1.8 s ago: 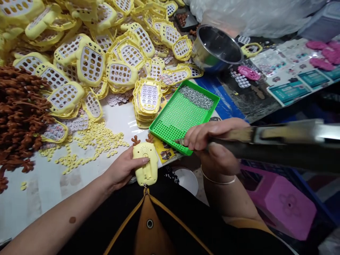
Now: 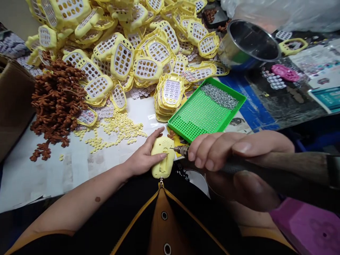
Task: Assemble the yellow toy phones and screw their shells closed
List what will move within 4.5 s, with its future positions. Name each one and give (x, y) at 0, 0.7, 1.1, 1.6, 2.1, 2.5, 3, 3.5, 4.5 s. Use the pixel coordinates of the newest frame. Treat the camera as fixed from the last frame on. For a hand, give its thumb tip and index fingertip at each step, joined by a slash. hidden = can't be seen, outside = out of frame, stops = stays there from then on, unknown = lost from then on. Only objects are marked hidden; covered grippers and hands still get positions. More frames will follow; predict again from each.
yellow toy phone with brown antlers: (163, 157) (163, 159) (163, 159) (163, 146) (162, 143) (160, 141) stops
electric screwdriver: (263, 170) (253, 165) (263, 171) (316, 128) (317, 123) (316, 120) (264, 175) (269, 171) (306, 118)
left hand: (169, 156)/(164, 129) (171, 155)/(162, 126) (172, 157)/(167, 130) (166, 141)/(165, 132) (165, 138)/(165, 129) (160, 136)/(160, 127) (160, 135)/(157, 126) (163, 135)/(160, 126) (160, 134)/(157, 125)
right hand: (234, 178)/(238, 160) (178, 164)/(188, 158) (181, 169)/(190, 163) (244, 121)/(254, 112) (242, 119)/(250, 111) (241, 118)/(249, 110) (219, 177)/(225, 161) (197, 167)/(204, 162) (236, 117)/(244, 107)

